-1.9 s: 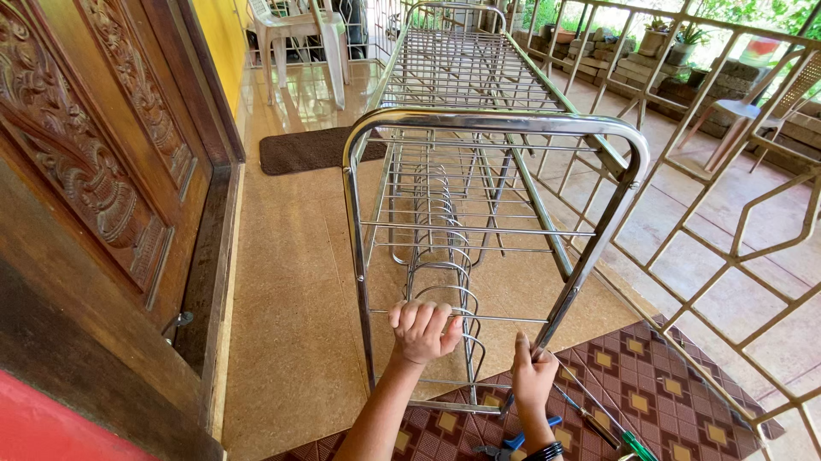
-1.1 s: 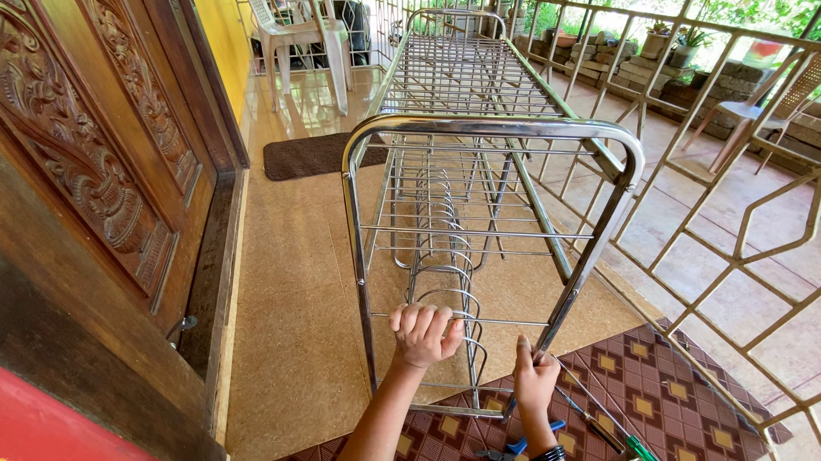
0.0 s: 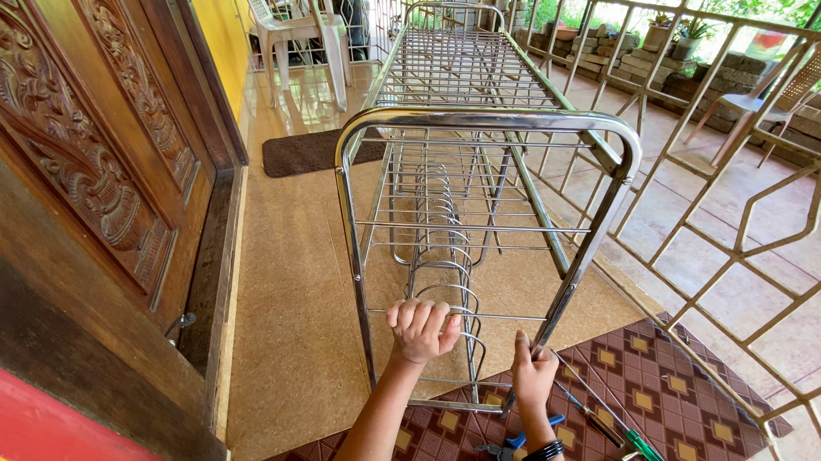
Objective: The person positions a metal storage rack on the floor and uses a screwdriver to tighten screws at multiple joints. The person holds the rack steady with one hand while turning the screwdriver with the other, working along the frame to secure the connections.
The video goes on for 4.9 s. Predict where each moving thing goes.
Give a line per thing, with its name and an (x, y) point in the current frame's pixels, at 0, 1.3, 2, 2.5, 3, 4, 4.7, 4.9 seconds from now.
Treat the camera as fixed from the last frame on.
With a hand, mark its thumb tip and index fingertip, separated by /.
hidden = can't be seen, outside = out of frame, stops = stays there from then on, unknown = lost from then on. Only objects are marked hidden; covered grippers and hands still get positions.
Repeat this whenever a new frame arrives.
chrome wire storage rack: (472, 223) (465, 223) (468, 215) (463, 214) (471, 212) (389, 207) (390, 204) (382, 214)
left hand: (455, 316)/(445, 309) (457, 317)/(445, 309) (457, 318)/(454, 303) (388, 304)/(355, 285) (383, 299)/(383, 324) (346, 336)/(380, 350) (355, 340)/(391, 349) (357, 349)/(394, 353)
right hand: (521, 333)/(521, 368) (520, 334)/(521, 368) (520, 332)/(526, 365) (517, 334)/(524, 363) (528, 320)/(532, 352) (529, 270)/(548, 307) (534, 263)/(546, 297) (530, 263)/(535, 279)

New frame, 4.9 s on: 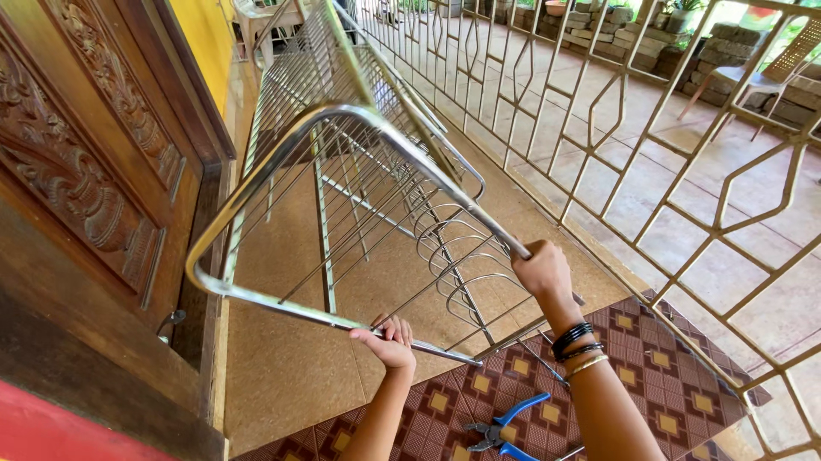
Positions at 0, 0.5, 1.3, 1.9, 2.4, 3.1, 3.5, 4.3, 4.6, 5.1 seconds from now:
chrome wire storage rack: (366, 205) (377, 217) (368, 236) (369, 252) (366, 254) (369, 259) (370, 257) (374, 251) stops
blue-handled pliers: (505, 433) (505, 433) (505, 433) (505, 433) (505, 433) (505, 433) (505, 433) (505, 433) (505, 433) (570, 442)
green-handled screwdriver: (613, 403) (613, 403) (613, 403) (613, 403) (613, 403) (613, 403) (613, 403) (613, 403) (613, 403) (656, 372)
brown-handled screwdriver: (552, 371) (552, 371) (552, 371) (552, 371) (552, 371) (552, 371) (552, 371) (552, 371) (552, 371) (716, 328)
left hand: (348, 336)/(385, 338) (353, 363)/(395, 359) (358, 375)/(400, 366) (369, 394)/(408, 379) (367, 386)/(407, 373) (393, 376)/(410, 369) (401, 374)/(398, 364) (574, 388)/(566, 377) (580, 378)/(566, 372) (605, 447)/(577, 372)
right hand: (511, 246)/(517, 261) (500, 241)/(510, 270) (478, 249)/(492, 281) (463, 265)/(479, 292) (454, 267)/(471, 297) (450, 270)/(472, 301) (446, 278)/(472, 310) (616, 376)/(632, 358) (624, 400)/(633, 387) (637, 390)/(652, 371)

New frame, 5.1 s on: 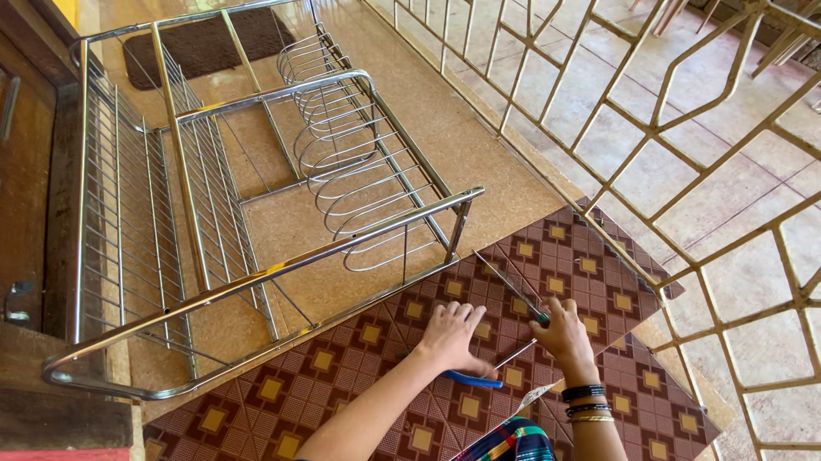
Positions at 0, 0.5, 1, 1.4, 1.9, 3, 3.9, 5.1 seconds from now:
blue-handled pliers: (464, 376) (453, 346) (390, 357) (427, 337) (473, 322) (524, 272) (403, 317) (403, 317)
green-handled screwdriver: (534, 311) (520, 325) (528, 342) (510, 354) (547, 333) (583, 299) (456, 336) (456, 336)
brown-handled screwdriver: (523, 301) (515, 319) (530, 330) (511, 343) (537, 328) (541, 299) (377, 340) (352, 338)
thin metal rod tool: (516, 355) (516, 355) (516, 355) (488, 345) (520, 316) (543, 273) (456, 334) (456, 334)
left hand: (491, 381)/(474, 309) (447, 370)/(448, 319) (399, 369)/(417, 338) (436, 349)/(458, 324) (479, 340)/(508, 329) (516, 296)/(521, 276) (234, 339)/(245, 327) (234, 336)/(240, 311)
right hand: (531, 321)/(547, 301) (518, 344)/(531, 325) (540, 354)/(543, 343) (517, 362)/(521, 354) (560, 347)/(559, 339) (532, 296)/(543, 294) (362, 367)/(362, 343) (340, 372)/(342, 345)

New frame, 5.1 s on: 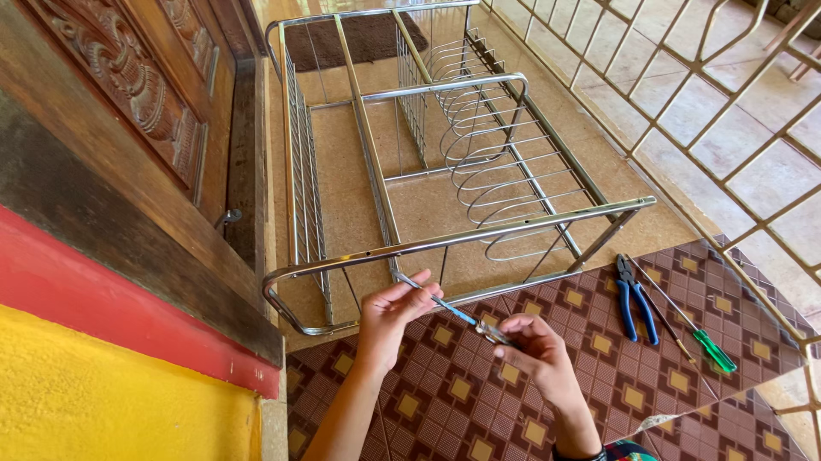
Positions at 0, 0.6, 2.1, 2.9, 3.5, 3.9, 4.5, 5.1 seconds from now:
chrome wire storage rack: (417, 173) (414, 172) (432, 169) (444, 178) (496, 172) (500, 162) (483, 166) (480, 164)
brown-handled screwdriver: (480, 328) (518, 320) (477, 237) (487, 246) (527, 248) (538, 230) (538, 237) (461, 307)
left hand: (424, 295)/(425, 274) (331, 268)/(320, 277) (345, 274)/(328, 251) (357, 281)/(344, 260) (362, 256)/(367, 241) (381, 255)/(379, 238) (381, 258)/(385, 242) (382, 248)/(378, 242)
right hand: (499, 352)/(502, 327) (523, 338)/(516, 311) (456, 240)/(468, 234) (473, 238)/(478, 241) (514, 236)/(515, 244) (525, 224)/(526, 228) (530, 225)/(530, 229) (437, 346)/(458, 297)

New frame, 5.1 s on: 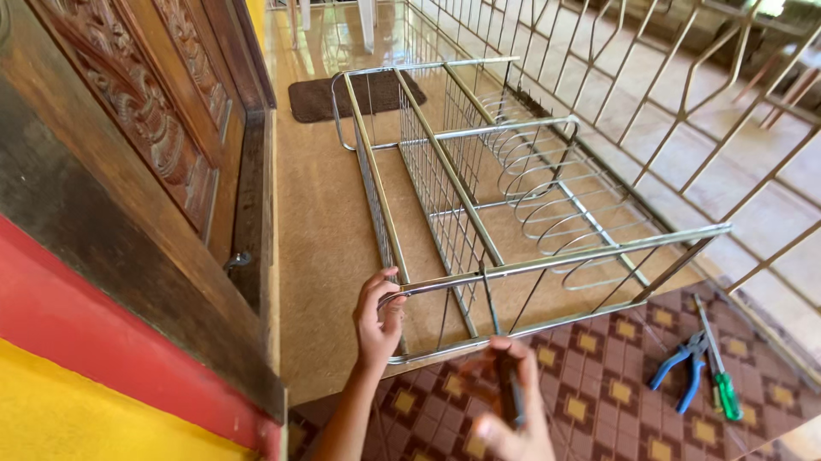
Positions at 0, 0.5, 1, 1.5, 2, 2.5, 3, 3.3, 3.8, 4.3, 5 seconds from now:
chrome wire storage rack: (494, 207) (497, 208) (512, 233) (512, 241) (509, 235) (512, 229) stops
brown-handled screwdriver: (503, 356) (441, 395) (445, 395) (447, 398) (449, 398) (444, 393) (444, 384) (444, 394) (437, 403) (445, 402) (446, 401)
left hand: (403, 291)/(398, 284) (412, 318)/(415, 299) (421, 312)/(427, 308) (415, 306)/(423, 303) (413, 305)/(422, 306) (417, 303)/(424, 308) (426, 311)/(424, 316) (423, 310)/(425, 313) (424, 312)/(423, 319) (426, 310)/(416, 317) (427, 311)/(414, 325)
right hand: (480, 401)/(496, 345) (437, 406)/(447, 374) (436, 409)/(446, 385) (439, 411)/(451, 386) (443, 406)/(450, 389) (448, 398)/(430, 395) (438, 408)/(453, 383) (448, 408)/(453, 392) (454, 408)/(433, 412) (439, 414)/(445, 403) (448, 404)/(447, 407)

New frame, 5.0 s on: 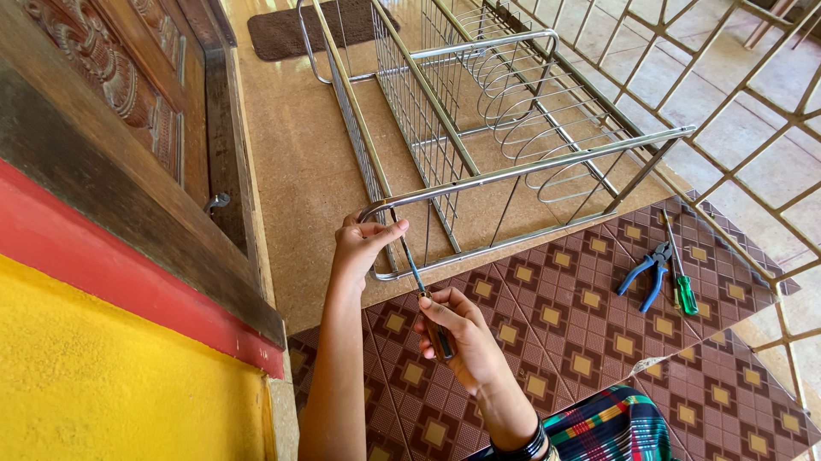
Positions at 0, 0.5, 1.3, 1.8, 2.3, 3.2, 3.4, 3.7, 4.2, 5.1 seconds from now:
brown-handled screwdriver: (426, 297) (426, 296) (422, 297) (413, 302) (410, 303) (400, 304) (402, 302) (414, 299) (422, 303) (418, 310)
left hand: (405, 226)/(394, 241) (403, 228)/(393, 240) (405, 227)/(398, 237) (403, 232)/(386, 241) (404, 233)/(401, 240) (397, 231)/(399, 239) (399, 231)/(400, 239) (402, 225)/(400, 229) (391, 213)/(390, 228) (396, 230)/(404, 237)
right hand: (428, 299)/(428, 303) (429, 298)/(427, 305) (424, 301)/(425, 303) (423, 310)/(421, 298) (418, 319)/(415, 305) (411, 316)/(394, 301) (412, 316)/(398, 304) (420, 304)/(414, 300) (416, 315)/(419, 301) (409, 326)/(418, 308)

